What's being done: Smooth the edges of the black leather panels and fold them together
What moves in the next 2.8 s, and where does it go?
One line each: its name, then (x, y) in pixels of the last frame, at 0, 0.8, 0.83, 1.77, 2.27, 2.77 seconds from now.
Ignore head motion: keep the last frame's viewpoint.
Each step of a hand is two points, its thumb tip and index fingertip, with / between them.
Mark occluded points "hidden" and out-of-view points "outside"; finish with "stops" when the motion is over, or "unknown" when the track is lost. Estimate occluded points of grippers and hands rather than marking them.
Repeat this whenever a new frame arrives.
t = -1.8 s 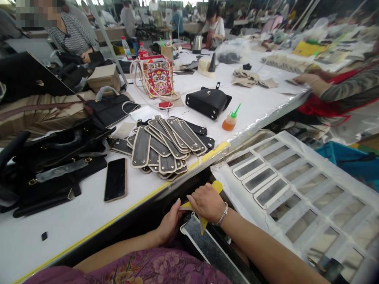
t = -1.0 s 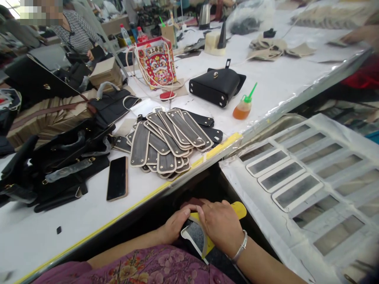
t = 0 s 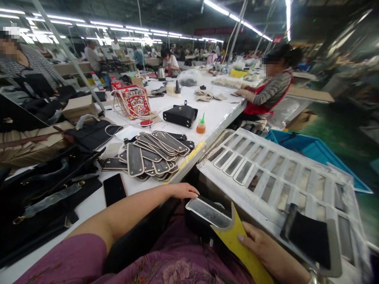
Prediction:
yellow forked plastic tool: (242, 246) (191, 241) (189, 239) (182, 224) (187, 226) (182, 231)
black leather handbag: (212, 221) (224, 230) (223, 229) (231, 227) (232, 229) (225, 229)
left hand: (196, 198)/(198, 198) (182, 189)/(197, 192) (181, 188)/(196, 191) (194, 185)/(199, 195) (200, 189)/(200, 202) (207, 205)/(205, 201)
right hand: (237, 232)/(228, 228) (190, 222)/(192, 225) (189, 221)/(190, 224) (189, 213)/(184, 217) (197, 214)/(190, 218) (193, 215)/(188, 221)

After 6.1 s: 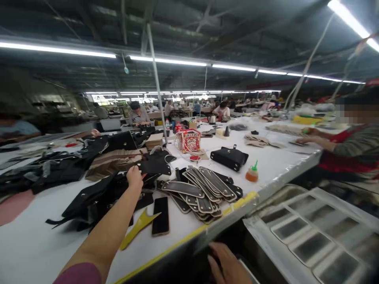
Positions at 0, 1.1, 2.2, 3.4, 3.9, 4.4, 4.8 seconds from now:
black leather handbag: (237, 272) outside outside outside outside outside outside
left hand: (138, 166)/(140, 165) (250, 280)/(248, 275) (253, 271)/(242, 275) (237, 256)/(233, 260) (237, 257)/(234, 261) (241, 262)/(235, 264) outside
right hand: (208, 247)/(205, 232) outside outside unknown

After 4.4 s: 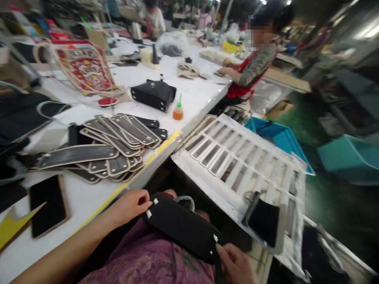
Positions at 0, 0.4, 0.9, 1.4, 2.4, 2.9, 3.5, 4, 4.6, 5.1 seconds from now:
black leather handbag: (182, 222) (193, 233) (190, 234) (191, 228) (196, 233) (169, 222) (164, 222) (178, 225) (176, 225) (179, 230)
black leather base panel with studs: (181, 228) (190, 234) (188, 234) (188, 230) (195, 236) (167, 222) (162, 221) (176, 226) (172, 222) (176, 228)
left hand: (153, 203)/(149, 207) (196, 242)/(209, 221) (215, 274)/(228, 241) (217, 270)/(225, 240) (179, 230)/(182, 204) (150, 207)/(158, 193) (145, 209)/(157, 192) (148, 211)/(161, 194) (161, 235)/(172, 206) (162, 237)/(177, 205)

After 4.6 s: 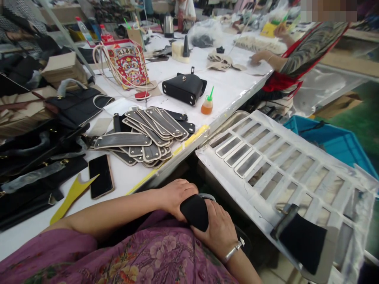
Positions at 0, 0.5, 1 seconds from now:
left hand: (187, 222)/(198, 199) (188, 225)/(203, 198) (196, 220)/(204, 198)
right hand: (195, 224)/(202, 201) (202, 237)/(214, 208) (205, 229)/(211, 206)

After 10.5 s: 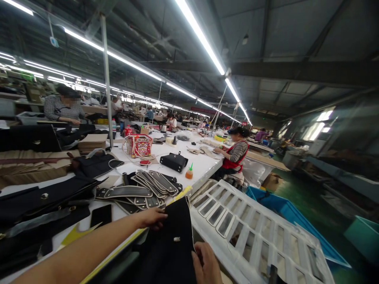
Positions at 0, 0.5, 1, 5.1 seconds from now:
black leather handbag: (169, 246) (179, 237) (179, 240) hidden
left hand: (168, 218)/(168, 217) (178, 220)/(179, 219) (179, 216)/(188, 227) unknown
right hand: (195, 251)/(193, 252) (206, 218)/(202, 221) (204, 211)/(200, 221) unknown

